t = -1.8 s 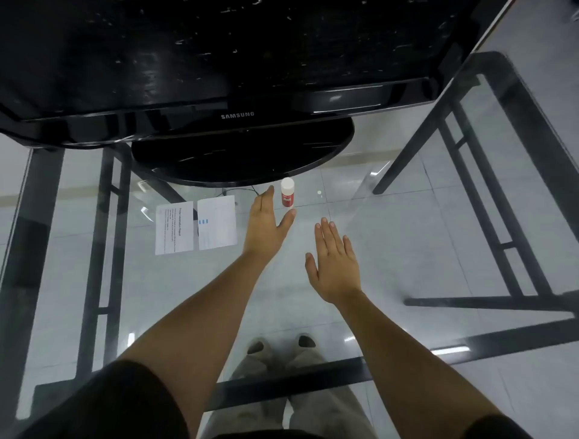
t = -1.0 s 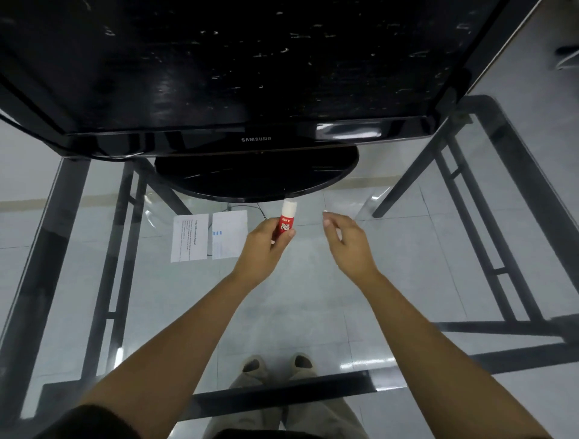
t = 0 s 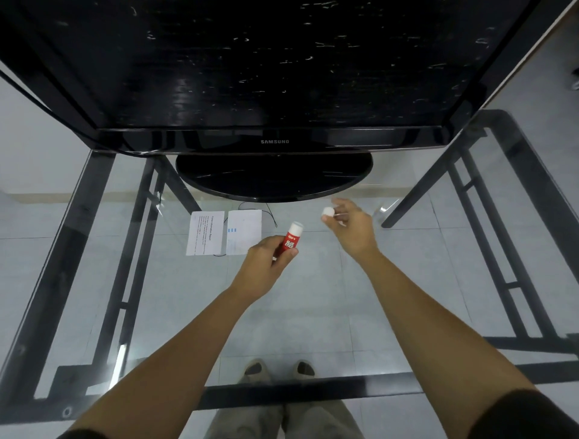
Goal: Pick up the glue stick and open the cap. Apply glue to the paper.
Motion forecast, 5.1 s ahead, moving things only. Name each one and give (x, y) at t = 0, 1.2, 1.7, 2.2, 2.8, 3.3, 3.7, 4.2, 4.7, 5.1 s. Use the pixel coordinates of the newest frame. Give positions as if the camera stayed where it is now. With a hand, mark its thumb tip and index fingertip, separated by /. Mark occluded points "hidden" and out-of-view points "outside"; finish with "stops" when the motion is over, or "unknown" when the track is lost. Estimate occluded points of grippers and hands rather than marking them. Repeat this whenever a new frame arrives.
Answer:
red and white glue stick: (290, 241) (280, 207) (276, 208) (276, 228) (276, 228) (275, 225) (273, 228) (270, 227) stops
left hand: (295, 248)/(290, 239) (282, 221)/(273, 210) (271, 230)/(259, 218) (268, 250)/(259, 237) (261, 245)/(261, 244) (257, 241)/(259, 240) (253, 242)/(257, 243) (253, 245)/(253, 244) (252, 244)/(252, 238) (250, 248)/(254, 243)
right hand: (324, 216)/(330, 204) (301, 202)/(300, 197) (288, 189)/(285, 198) (282, 212)/(277, 219) (284, 216)/(277, 214) (281, 214)/(275, 216) (278, 217)/(274, 217) (275, 218)/(273, 213) (276, 219)/(272, 216) (273, 223)/(270, 218)

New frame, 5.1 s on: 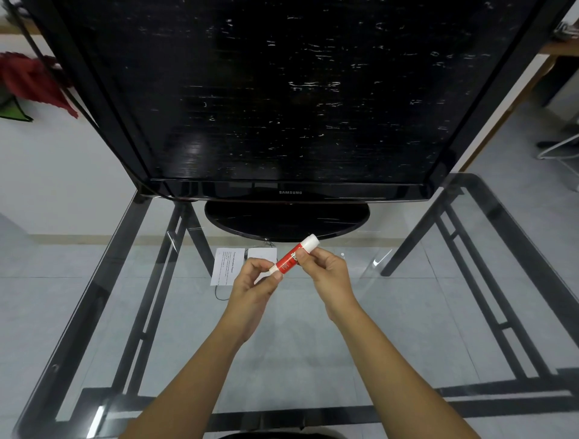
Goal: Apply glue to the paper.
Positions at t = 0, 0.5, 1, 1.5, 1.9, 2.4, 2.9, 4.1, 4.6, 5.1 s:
red and white glue stick: (293, 256) (295, 258) (294, 257) (262, 247) (227, 243) (252, 261) (265, 289) (277, 292) (280, 300) (276, 288)
white paper with blue marks: (261, 255) (261, 255) (261, 255) (261, 255) (257, 262) (282, 282) (294, 290) stops
left hand: (278, 270)/(280, 267) (277, 272)/(280, 269) (282, 271)/(276, 260) (248, 259)/(251, 253) (215, 256)/(217, 251) (242, 272)/(243, 266) (256, 283)/(260, 284) (286, 298)/(278, 296) (288, 304)/(280, 302) (283, 294)/(275, 294)
right hand: (297, 250)/(294, 247) (297, 251)/(294, 251) (297, 249)/(296, 251) (276, 257)/(283, 248) (262, 290)/(265, 267) (287, 313)/(290, 292) (300, 321)/(297, 299) stops

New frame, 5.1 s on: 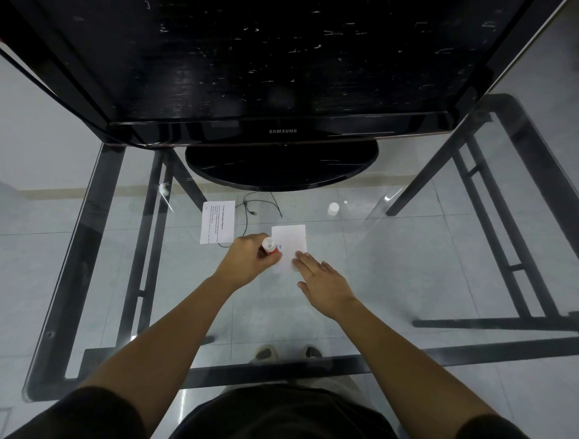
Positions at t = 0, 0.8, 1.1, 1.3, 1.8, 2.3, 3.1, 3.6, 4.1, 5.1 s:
red and white glue stick: (271, 246) (270, 236) (276, 241) (268, 228) (273, 225) (283, 225) (291, 218) (286, 219) (279, 226) (275, 236)
left hand: (279, 253)/(270, 253) (278, 242)/(270, 241) (284, 246)/(276, 244) (276, 231)/(269, 232) (280, 227)/(273, 228) (292, 230)/(284, 231) (300, 222)/(293, 222) (295, 223)/(288, 222) (290, 233)/(284, 230) (286, 239)/(279, 238)

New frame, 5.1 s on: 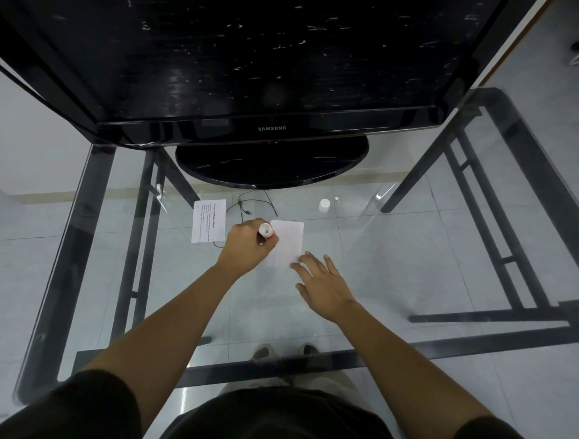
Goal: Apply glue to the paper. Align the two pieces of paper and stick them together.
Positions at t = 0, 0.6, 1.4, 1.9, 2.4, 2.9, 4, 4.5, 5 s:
red and white glue stick: (266, 233) (276, 229) (269, 232) (286, 219) (306, 193) stops
white paper with blue marks: (285, 244) (285, 244) (285, 244) (285, 244) (285, 244) (285, 244) (289, 243) (330, 240) (321, 236)
white paper with black text: (209, 221) (209, 221) (209, 221) (209, 221) (209, 221) (209, 221) (228, 242) (280, 250) (280, 248)
left hand: (276, 236)/(269, 235) (286, 234)/(278, 234) (270, 226)/(262, 232) (295, 227)/(285, 213) (311, 199)/(305, 190) (287, 205)/(284, 190) (232, 260)/(229, 244) (282, 266)/(280, 248) (283, 245)/(282, 238)
right hand: (298, 281)/(293, 261) (300, 282)/(294, 260) (299, 282)/(294, 260) (303, 274)/(305, 247) (325, 263)/(338, 237) (319, 261)/(338, 237) (289, 261)/(307, 237) (333, 259)/(334, 253) (327, 254)/(325, 241)

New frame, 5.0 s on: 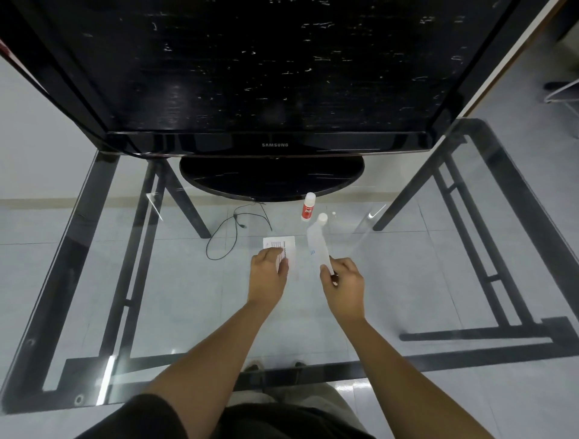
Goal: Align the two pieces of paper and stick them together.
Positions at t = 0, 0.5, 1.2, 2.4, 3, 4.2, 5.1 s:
white paper with blue marks: (319, 248) (281, 250) (282, 260) stops
left hand: (283, 255)/(282, 248) (269, 231)/(270, 233) (264, 257)/(264, 250) (258, 255)/(259, 245) (262, 256)/(260, 246) (275, 257)/(264, 235) (263, 304)/(271, 279)
right hand: (325, 265)/(323, 253) (271, 273)/(284, 252) (302, 252)/(301, 247) (297, 253)/(299, 247) (294, 254)/(299, 247) (284, 265)/(286, 241) (286, 264)/(287, 242)

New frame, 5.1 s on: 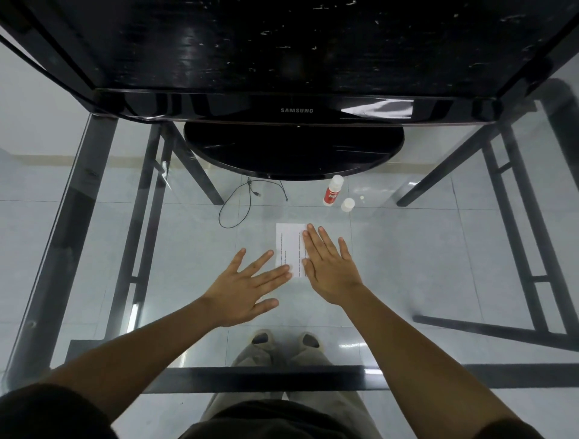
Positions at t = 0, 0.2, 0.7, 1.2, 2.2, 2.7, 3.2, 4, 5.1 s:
left hand: (275, 301)/(285, 271) (284, 263)/(289, 231) (278, 299)/(292, 268) (281, 289)/(292, 258) (292, 278)/(291, 246) (282, 243)/(278, 217) (287, 254)/(282, 226) stops
right hand: (304, 260)/(305, 230) (306, 259)/(305, 229) (305, 259)/(305, 229) (303, 259)/(305, 230) (304, 258)/(304, 229) (303, 257)/(305, 229) (303, 257)/(306, 229) (299, 275)/(302, 245) (298, 253)/(306, 223)

